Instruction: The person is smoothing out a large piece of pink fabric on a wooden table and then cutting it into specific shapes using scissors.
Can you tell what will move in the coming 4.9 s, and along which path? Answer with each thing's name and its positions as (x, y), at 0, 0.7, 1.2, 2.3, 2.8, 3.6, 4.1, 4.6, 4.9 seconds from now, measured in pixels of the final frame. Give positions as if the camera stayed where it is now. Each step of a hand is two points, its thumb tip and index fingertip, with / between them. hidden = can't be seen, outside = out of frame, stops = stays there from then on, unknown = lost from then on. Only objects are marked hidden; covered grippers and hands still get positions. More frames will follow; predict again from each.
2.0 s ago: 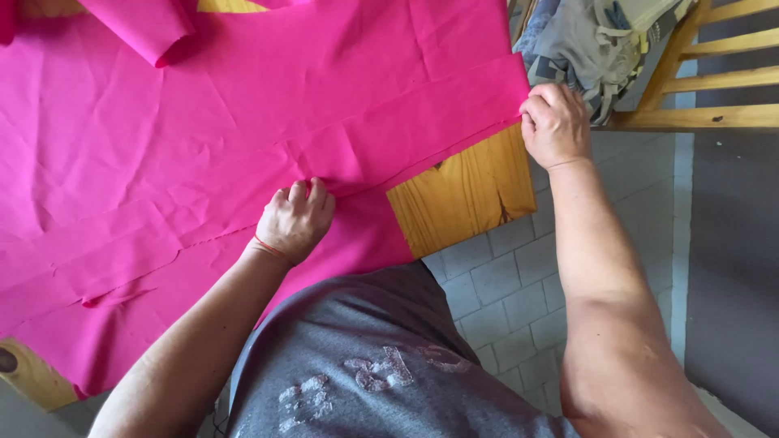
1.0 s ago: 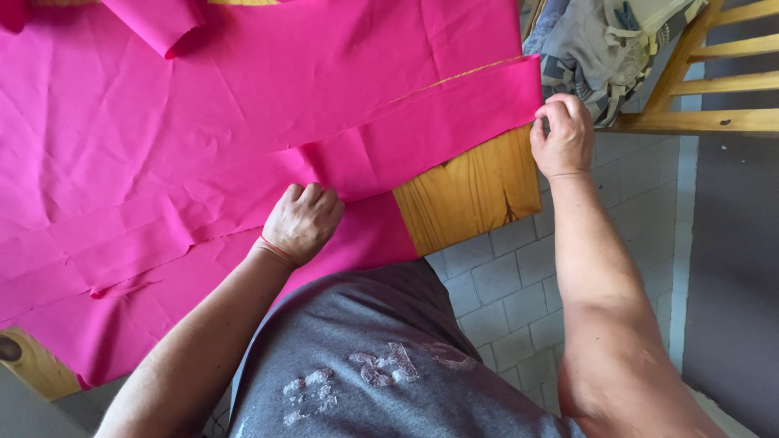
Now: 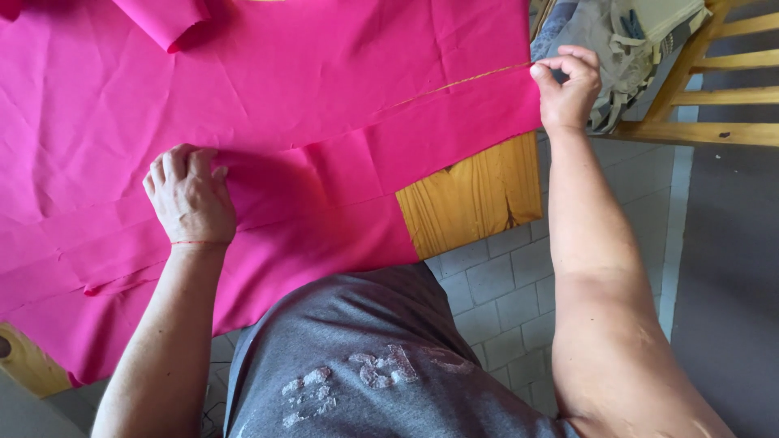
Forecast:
long pink fabric strip: (246, 195) (246, 192) (246, 191) (246, 187) (246, 185) (250, 184) (237, 193) (242, 197) (208, 199)
left hand: (224, 171)/(213, 156) (221, 178)/(214, 174) (220, 176)/(212, 171) (209, 168)/(208, 167) (226, 175)/(213, 149) (298, 230)/(279, 160) (298, 240)/(281, 162) (253, 266)/(230, 180) (190, 274)/(136, 204)
right hand: (537, 67)/(541, 61) (540, 62)/(542, 58) (542, 62)/(541, 62) (538, 60)/(539, 59) (537, 62)/(549, 49) (539, 59)/(543, 73) (370, 183)/(384, 105) stops

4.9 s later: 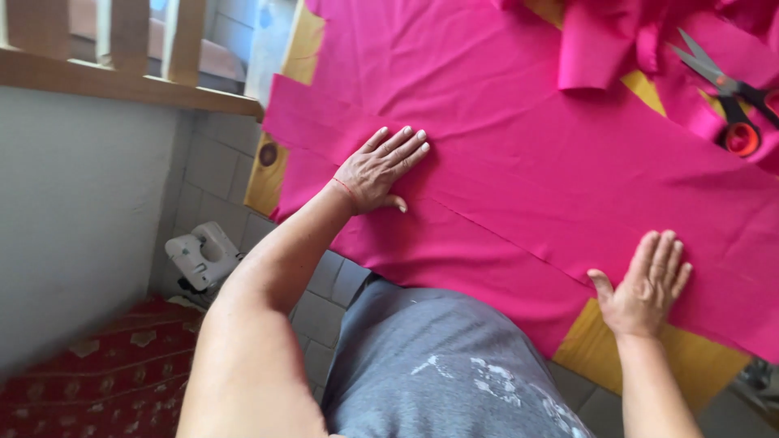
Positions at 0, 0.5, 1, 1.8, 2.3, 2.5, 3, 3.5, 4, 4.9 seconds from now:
long pink fabric strip: (469, 183) (468, 181) (470, 182) (489, 203) (486, 203) (476, 201) (473, 179) (478, 187) (479, 192) (473, 185)
black and red scissors: (728, 88) (728, 88) (728, 88) (728, 88) (728, 88) (728, 88) (728, 88) (728, 88) (728, 88) (731, 116)
left hand: (410, 218)/(427, 147) (345, 146)/(300, 91) (345, 136)/(289, 93) (500, 247)/(489, 172) (341, 152)/(272, 135) (340, 145)/(271, 127) (351, 104)/(278, 79) (348, 113)/(270, 92) (345, 124)/(270, 94) (437, 200)/(432, 115)
right hand: (591, 275)/(655, 234) (585, 270)/(652, 231) (585, 269)/(649, 232) (583, 264)/(648, 230) (595, 268)/(658, 233) (589, 268)/(653, 232) (583, 269)/(649, 233) (588, 266)/(651, 232) (590, 266)/(654, 231) outside

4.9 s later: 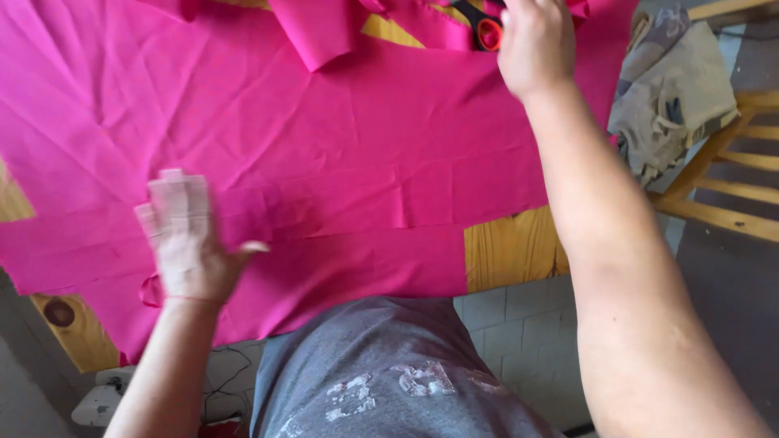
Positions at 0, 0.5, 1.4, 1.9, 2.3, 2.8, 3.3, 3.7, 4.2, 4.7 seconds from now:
black and red scissors: (472, 12) (520, 62) (600, 145) (596, 145) (570, 149) (545, 148) (528, 148) (515, 152) (508, 154) (497, 156)
left hand: (268, 254)/(194, 180) (403, 266)/(428, 194) (406, 258)/(427, 190) stops

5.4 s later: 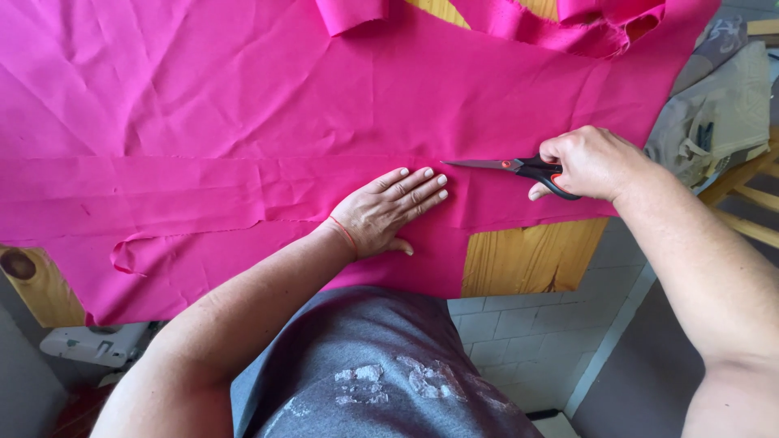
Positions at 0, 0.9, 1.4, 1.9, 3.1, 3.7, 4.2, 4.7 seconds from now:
black and red scissors: (510, 164) (490, 166) (478, 167) (463, 167) (429, 165) (409, 163) (398, 162) (384, 162)
right hand: (530, 203)/(559, 174) (512, 205)/(534, 178) (496, 204)/(522, 178) (482, 205)/(508, 178) (451, 195)/(473, 173) (432, 200)/(456, 169) (426, 189)/(443, 166) (416, 192)/(431, 168)

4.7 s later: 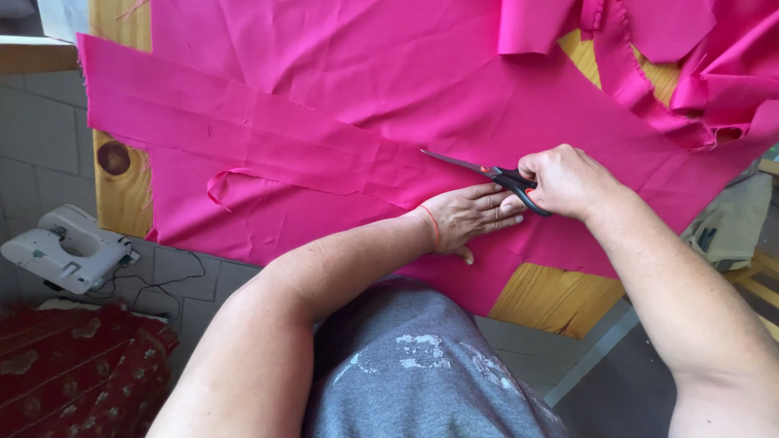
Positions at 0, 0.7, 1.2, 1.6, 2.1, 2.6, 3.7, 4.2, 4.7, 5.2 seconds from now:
black and red scissors: (488, 172) (469, 165) (456, 160) (443, 158) (433, 153) (438, 154) (430, 151) (419, 149) (405, 145) (394, 138)
left hand: (464, 267)/(520, 219) (465, 266)/(524, 220) (467, 266)/(525, 221) (469, 268)/(525, 219) (471, 269)/(527, 220) (444, 309)/(489, 251) (272, 212)/(239, 120) stops
right hand: (511, 206)/(529, 190) (488, 196)/(511, 182) (479, 190)/(500, 180) (471, 182)/(486, 179) (459, 179)/(476, 175) (458, 185)/(481, 174) (443, 193)/(479, 169) (433, 193)/(471, 166) (421, 190)/(458, 162) (411, 185)/(448, 157)

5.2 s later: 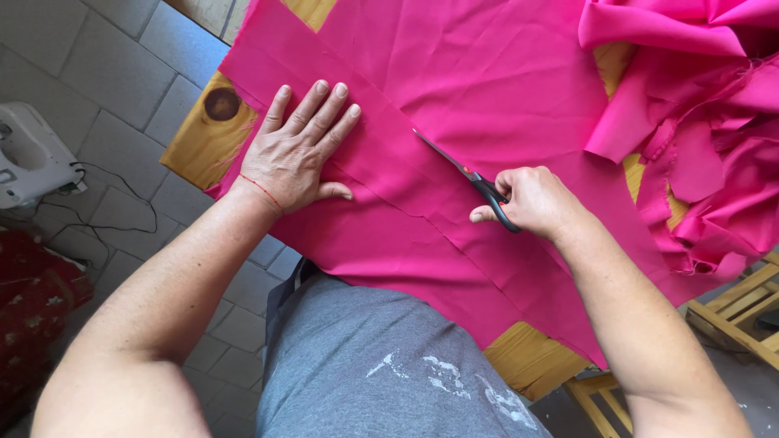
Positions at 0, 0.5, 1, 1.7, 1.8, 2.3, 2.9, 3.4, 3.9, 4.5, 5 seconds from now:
black and red scissors: (471, 174) (465, 168) (463, 166) (453, 156) (449, 152) (443, 146) (435, 138) (426, 129) (416, 121) (402, 111) (392, 101)
right hand: (471, 219)/(514, 207) (466, 214)/(501, 203) (467, 212)/(496, 205) (454, 201)/(487, 193) (451, 199)/(484, 192) (444, 192)/(479, 186) (436, 184)/(472, 178) (428, 177)/(465, 172) (418, 169)/(457, 163) (405, 162)/(444, 156) (394, 154)/(435, 149)

